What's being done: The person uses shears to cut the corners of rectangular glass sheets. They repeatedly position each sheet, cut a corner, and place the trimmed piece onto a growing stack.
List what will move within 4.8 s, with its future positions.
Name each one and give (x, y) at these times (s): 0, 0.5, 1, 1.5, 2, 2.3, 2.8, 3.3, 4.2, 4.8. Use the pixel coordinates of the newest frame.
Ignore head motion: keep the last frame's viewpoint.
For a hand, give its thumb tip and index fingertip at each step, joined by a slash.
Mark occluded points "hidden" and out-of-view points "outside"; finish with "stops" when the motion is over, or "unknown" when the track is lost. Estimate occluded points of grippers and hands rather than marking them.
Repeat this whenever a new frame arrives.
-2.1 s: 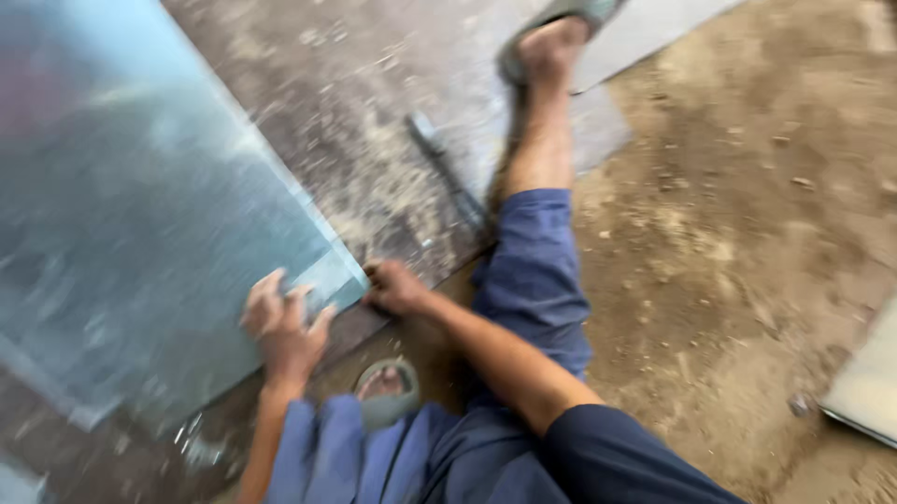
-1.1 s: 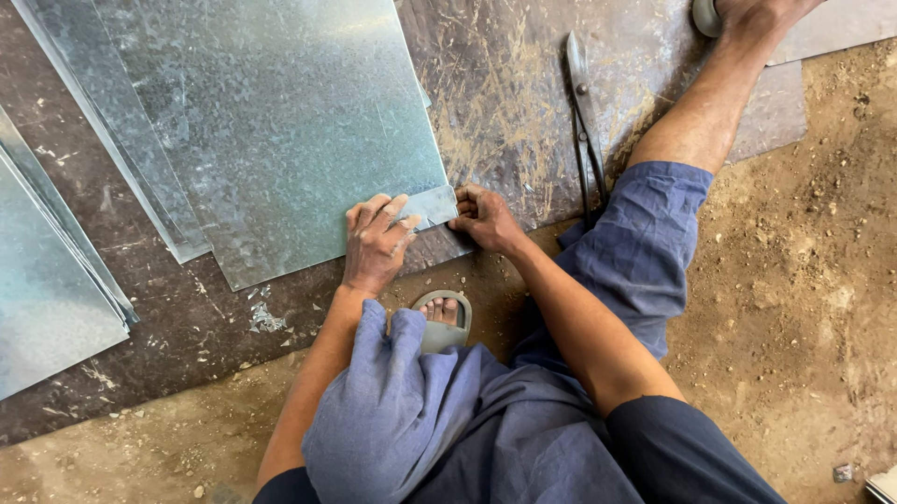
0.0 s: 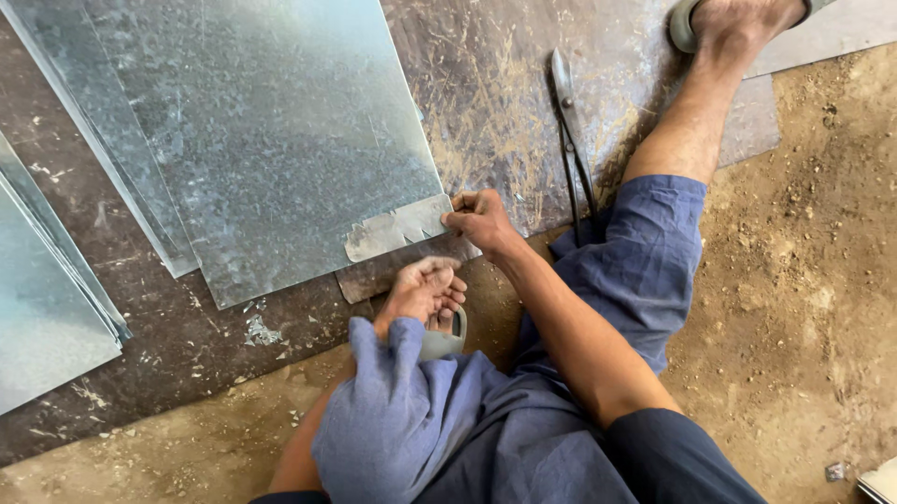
long metal shears: (569, 137) (567, 130) (537, 160) (487, 183) (469, 252) (475, 248) (468, 247) (462, 243) stops
small notched metal template: (398, 228) (392, 230) (389, 207) (368, 195) (380, 189) (383, 188) (381, 190) (381, 190) (382, 188) (360, 178)
rectangular galvanized sheet: (259, 115) (251, 109) (266, 56) (240, 38) (245, 89) (250, 92) (255, 99) (248, 97) stops
left hand: (450, 270)/(458, 265) (414, 224)/(401, 208) (405, 198)/(412, 192) (388, 178)/(399, 171) (399, 179)/(404, 171) (400, 181)/(403, 172) (400, 182)/(406, 175) (401, 184)/(402, 174) (400, 178)/(410, 174) (364, 172)/(399, 169)
right hand: (442, 217)/(446, 217) (544, 183)/(570, 181) (498, 201)/(494, 207) (447, 248)/(443, 261) (469, 304)/(458, 319) (475, 304)/(464, 317) (470, 301)/(464, 310) (466, 296)/(473, 319) (461, 283)/(455, 287) (454, 274)/(463, 292)

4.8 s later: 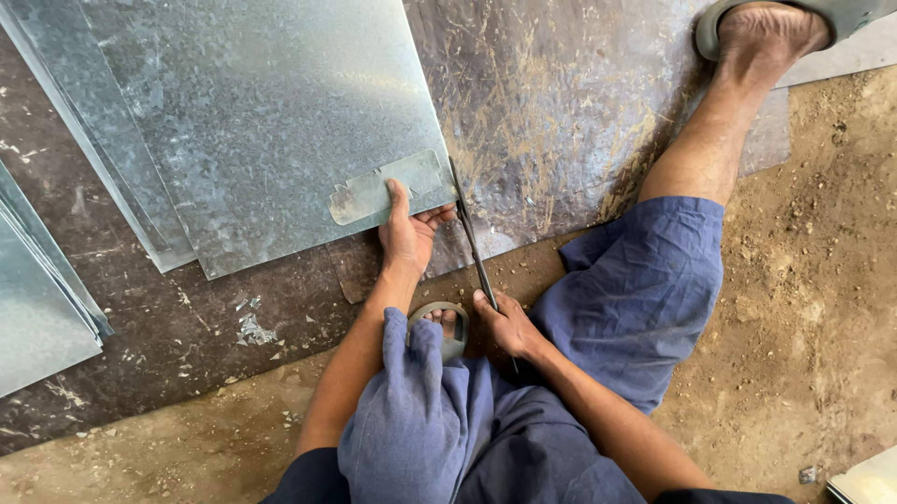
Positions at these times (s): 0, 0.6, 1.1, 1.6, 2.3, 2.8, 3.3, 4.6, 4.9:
long metal shears: (475, 252) (519, 253) (485, 253) (434, 238) (428, 232) (422, 250) hidden (555, 133) (555, 133)
small notched metal template: (384, 189) (348, 190) (289, 204) (283, 201) (281, 203) (285, 207) (284, 199) (335, 196) (337, 202)
rectangular galvanized sheet: (266, 95) (242, 82) (285, 85) (287, 112) (286, 117) (284, 115) outside (323, 22) (325, 50)
left hand: (390, 184)/(424, 180) (389, 187)/(381, 163) (294, 215)/(297, 226) (287, 213)/(294, 229) (287, 214)/(295, 228) (291, 217)/(296, 233) (285, 207)/(292, 210) (335, 211)/(344, 208) (346, 210)/(355, 210)
right hand: (478, 294)/(484, 312) (522, 306)/(506, 304) (526, 275)/(519, 260) (472, 248)/(475, 235) (465, 239)/(490, 234) (464, 269)/(470, 250) (493, 176)/(497, 188) (286, 282)/(275, 266) (432, 208)/(431, 205)

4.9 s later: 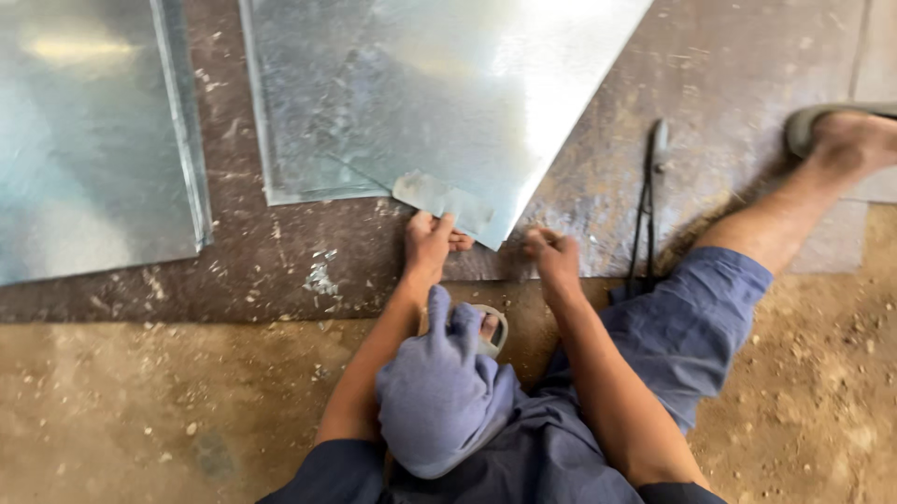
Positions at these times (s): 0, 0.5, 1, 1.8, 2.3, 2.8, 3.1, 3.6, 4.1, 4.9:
small notched metal template: (443, 202) (466, 209) (467, 262) (473, 262) (473, 262) (506, 216) (508, 218) (506, 221) (504, 220) (492, 221)
rectangular galvanized sheet: (484, 77) (504, 75) (510, 79) (441, 47) (453, 77) (436, 78) (443, 79) (446, 89) (445, 89) (439, 84)
left hand: (452, 209)/(457, 212) (476, 239)/(485, 203) (466, 263)/(476, 241) (442, 200)/(453, 201) (483, 283)/(500, 259) (514, 213)/(535, 203) (514, 241)/(528, 222) (514, 244)/(529, 227) (513, 242)/(524, 230) (524, 278)/(519, 278)
right hand: (527, 227)/(524, 226) (520, 238)/(513, 240) (533, 237)/(533, 236) (571, 199)/(557, 204) (545, 227)/(539, 223) (531, 246)/(533, 226) (532, 245)/(536, 230) (529, 247)/(536, 232) (530, 245)/(536, 231) (533, 236)/(541, 237)

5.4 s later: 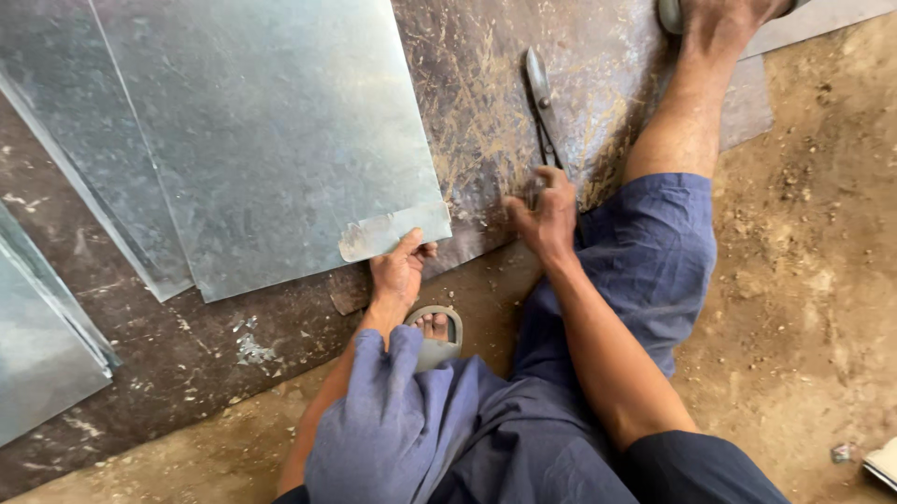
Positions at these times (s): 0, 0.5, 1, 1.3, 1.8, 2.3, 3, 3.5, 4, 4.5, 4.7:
long metal shears: (544, 129) (522, 162) (501, 221) (483, 263) (480, 249) (481, 250) (479, 251) (497, 267) (481, 248) (438, 242) (435, 241)
small notched metal template: (394, 231) (389, 219) (398, 207) (407, 192) (407, 193) (408, 191) (385, 183) (359, 189) (281, 219) stops
rectangular galvanized sheet: (266, 119) (259, 61) (266, 106) (261, 89) (263, 94) (262, 92) (271, 99) (254, 104) (269, 123) (272, 135) (274, 141)
left hand: (417, 232)/(414, 220) (409, 217)/(405, 202) (420, 206)/(422, 192) (430, 190)/(433, 182) (429, 192)/(433, 189) (432, 190)/(433, 181) (391, 179)/(427, 174) (393, 186)/(391, 175) (299, 234)/(294, 230) (291, 231)/(298, 238) (291, 231)/(298, 238)
right hand: (509, 200)/(536, 175) (504, 214)/(500, 217) (497, 288)/(490, 303) (489, 325)/(477, 332) (486, 307)/(488, 324) (485, 303)/(488, 323) (481, 290)/(492, 316) (506, 320)/(489, 324) (526, 269)/(523, 250) (474, 245)/(485, 241) (469, 247)/(480, 241)

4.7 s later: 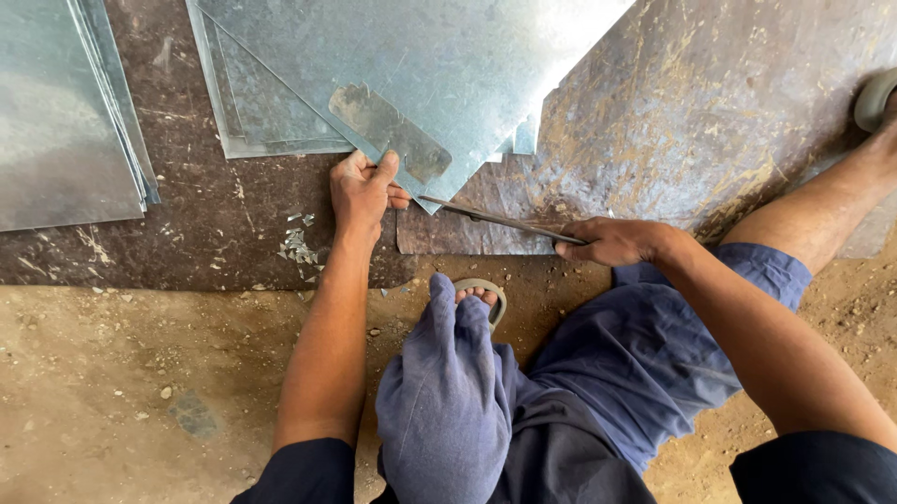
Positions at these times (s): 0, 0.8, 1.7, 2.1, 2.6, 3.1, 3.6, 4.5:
long metal shears: (512, 223) (501, 224) (649, 179) stops
small notched metal template: (390, 133) (389, 135) (454, 174) (468, 186) (465, 186) (444, 212) (474, 225) (474, 225)
rectangular galvanized sheet: (421, 49) (412, 48) (507, 26) (528, 33) (524, 32) (522, 32) outside outside
left hand: (393, 152)/(393, 162) (394, 155)/(394, 157) (447, 186)/(442, 190) (468, 194)/(462, 204) (462, 188)/(456, 205) (445, 210)/(449, 217) (434, 192)/(447, 183) (63, 208)/(86, 236)
right hand: (556, 249)/(558, 244) (543, 256)/(535, 237) (566, 242)/(553, 241) (541, 230)/(535, 231) (389, 235)/(402, 240) (517, 219)/(512, 229) (520, 228)/(513, 240) (593, 260)/(579, 260)

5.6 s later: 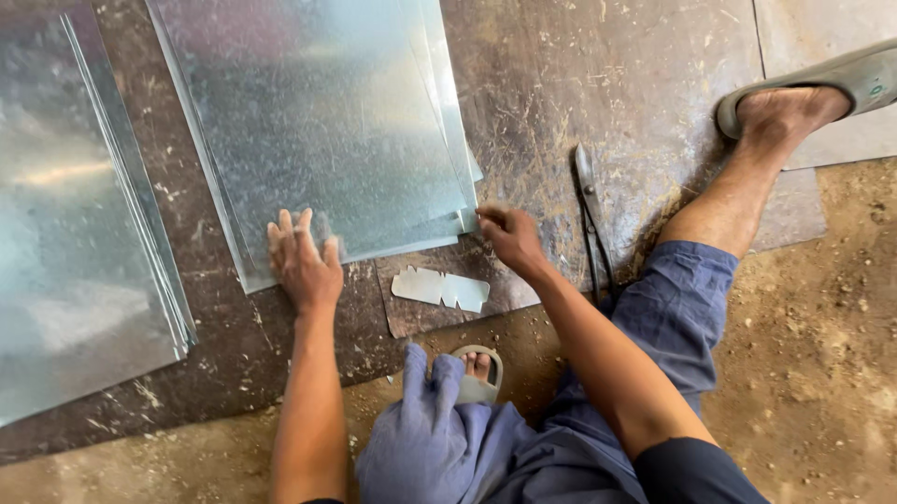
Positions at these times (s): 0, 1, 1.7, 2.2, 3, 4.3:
small notched metal template: (440, 288) (442, 297) (440, 270) (457, 260) (455, 260) (437, 277)
rectangular galvanized sheet: (315, 98) (357, 140) (356, 159) (363, 165) (364, 167) (336, 172)
left hand: (328, 237)/(306, 214) (456, 326)/(462, 300) (462, 287)/(459, 238) (468, 279)/(471, 261) (463, 281)/(468, 263) (460, 273)/(457, 264)
right hand: (482, 223)/(478, 211) (486, 247)/(491, 253) (493, 272)/(491, 254) (491, 272)/(495, 256) (491, 273)/(494, 258) (522, 264)/(536, 271)

